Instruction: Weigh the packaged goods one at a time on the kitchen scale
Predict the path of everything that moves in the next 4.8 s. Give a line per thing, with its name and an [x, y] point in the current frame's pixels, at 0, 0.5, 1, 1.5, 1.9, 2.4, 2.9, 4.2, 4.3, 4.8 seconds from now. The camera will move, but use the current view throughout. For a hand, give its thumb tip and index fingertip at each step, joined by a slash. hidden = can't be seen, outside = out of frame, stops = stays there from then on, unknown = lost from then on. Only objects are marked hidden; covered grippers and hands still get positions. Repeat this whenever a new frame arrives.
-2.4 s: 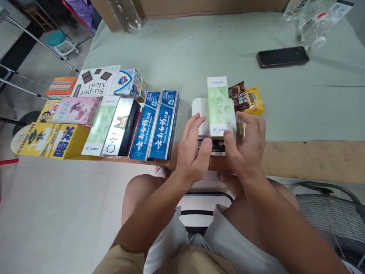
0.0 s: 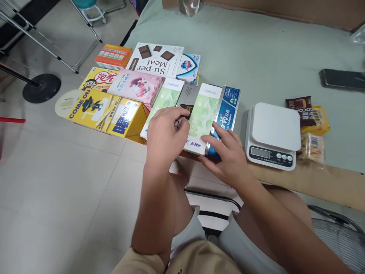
green and white toothpaste box: [203, 119] [205, 105] stops
clear-wrapped golden snack: [312, 148] [312, 148] [312, 148] [325, 139] [335, 121] [292, 122] [289, 122] [209, 80] [208, 80] [211, 78]
left hand: [183, 121]/[193, 118] [186, 117]/[193, 117] [361, 184]/[359, 166] unknown
right hand: [201, 153]/[199, 140] [210, 155]/[204, 137] [341, 153]/[343, 139] [327, 152]/[316, 140] [307, 146]/[313, 126] [299, 138]/[306, 120] [276, 132]/[281, 118] [212, 82]/[209, 78] [213, 82]/[209, 78] [257, 62]/[252, 57]

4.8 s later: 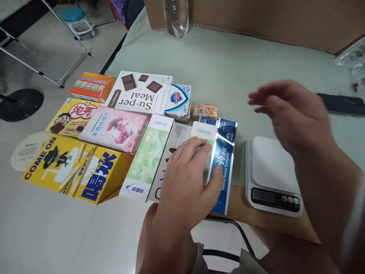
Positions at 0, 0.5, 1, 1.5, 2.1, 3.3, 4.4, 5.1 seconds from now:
yellow soap packet: [325, 150] [325, 150] [325, 150] outside [292, 163] [208, 102] stops
brown cocoa snack packet: [307, 139] [307, 139] [307, 139] [307, 139] [307, 139] hidden [314, 162] [359, 178]
right hand: [259, 105]/[252, 98] outside [314, 161]/[313, 154] [356, 171]/outside [294, 173]/[293, 154] [210, 112]/[202, 98] [330, 169]/[320, 153] [351, 184]/[352, 169]

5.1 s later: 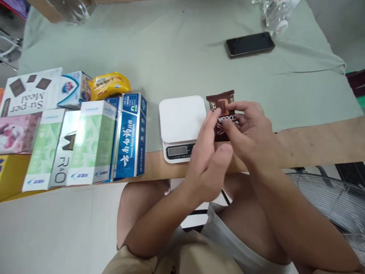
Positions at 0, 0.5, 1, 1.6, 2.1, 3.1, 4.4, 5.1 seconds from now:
brown cocoa snack packet: [222, 114] [178, 125] [178, 125] [121, 87] [109, 95] stops
blue toothpaste box: [131, 135] [131, 135] [131, 135] [131, 135] [131, 135] [131, 135] [135, 128] [187, 127]
left hand: [226, 141]/[222, 107] [119, 136]/[141, 108] [72, 142]/[115, 109] outside outside [144, 198]/[143, 200] [150, 267]/[128, 190] [174, 170]/[169, 134]
right hand: [223, 121]/[221, 108] [189, 125]/[188, 116] [178, 134]/[175, 119] [127, 101]/[116, 90] [127, 124]/[121, 113] [136, 175]/[124, 166] [163, 184]/[142, 166] [196, 163]/[201, 135]

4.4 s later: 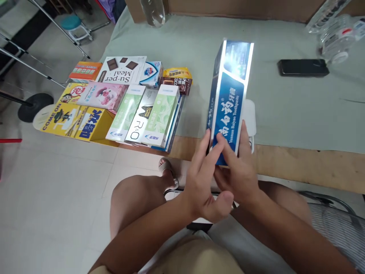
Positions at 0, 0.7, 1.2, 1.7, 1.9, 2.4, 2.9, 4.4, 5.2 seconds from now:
blue toothpaste box: [230, 101] [255, 115] [285, 110] outside outside outside outside [328, 131] [304, 135]
left hand: [232, 200]/[222, 142] [241, 144]/[231, 119] [280, 153]/[277, 121] outside/[352, 88] outside/[350, 88] outside outside [331, 138]/[331, 115] unknown
right hand: [214, 159]/[223, 132] [252, 148]/[259, 126] [284, 142]/[279, 117] outside outside outside outside outside [172, 146]/[163, 128]

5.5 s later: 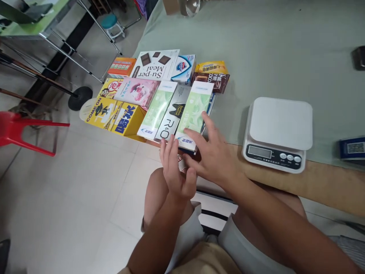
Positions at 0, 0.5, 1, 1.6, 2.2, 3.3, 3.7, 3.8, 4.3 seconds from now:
green and white toothpaste box: [194, 116] [216, 126] [317, 119] [311, 121] outside outside outside stops
left hand: [194, 166]/[182, 139] [215, 209]/[212, 174] [311, 181]/[304, 150] [356, 185]/[314, 138] outside outside/[362, 97] outside outside [234, 89]/[235, 84]
right hand: [186, 152]/[184, 132] [202, 167]/[202, 156] [286, 153]/[287, 136] [298, 152]/[305, 131] unknown

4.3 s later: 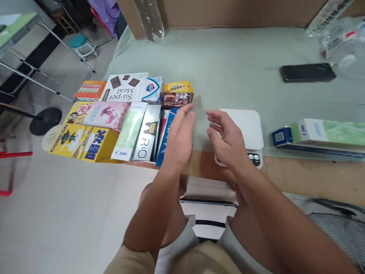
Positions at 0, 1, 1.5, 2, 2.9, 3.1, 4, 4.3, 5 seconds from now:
brown cocoa snack packet: [177, 99] [177, 103] [226, 112] [231, 124] [239, 139] [249, 133] [250, 135] [244, 131] [244, 131]
left hand: [192, 111]/[195, 105] [177, 118]/[188, 108] [220, 121]/[218, 108] [222, 121]/[215, 113] [245, 134]/[237, 127] [237, 130]/[231, 121] [210, 116]/[209, 112] [205, 114]/[207, 112] [185, 110]/[186, 99]
right hand: [208, 131]/[203, 114] [186, 113]/[185, 106] [239, 139]/[234, 122] [252, 140]/[258, 123] [237, 138]/[236, 129] [262, 131]/[261, 128] [255, 139]/[249, 138] [256, 137]/[252, 134] [180, 102]/[174, 84]

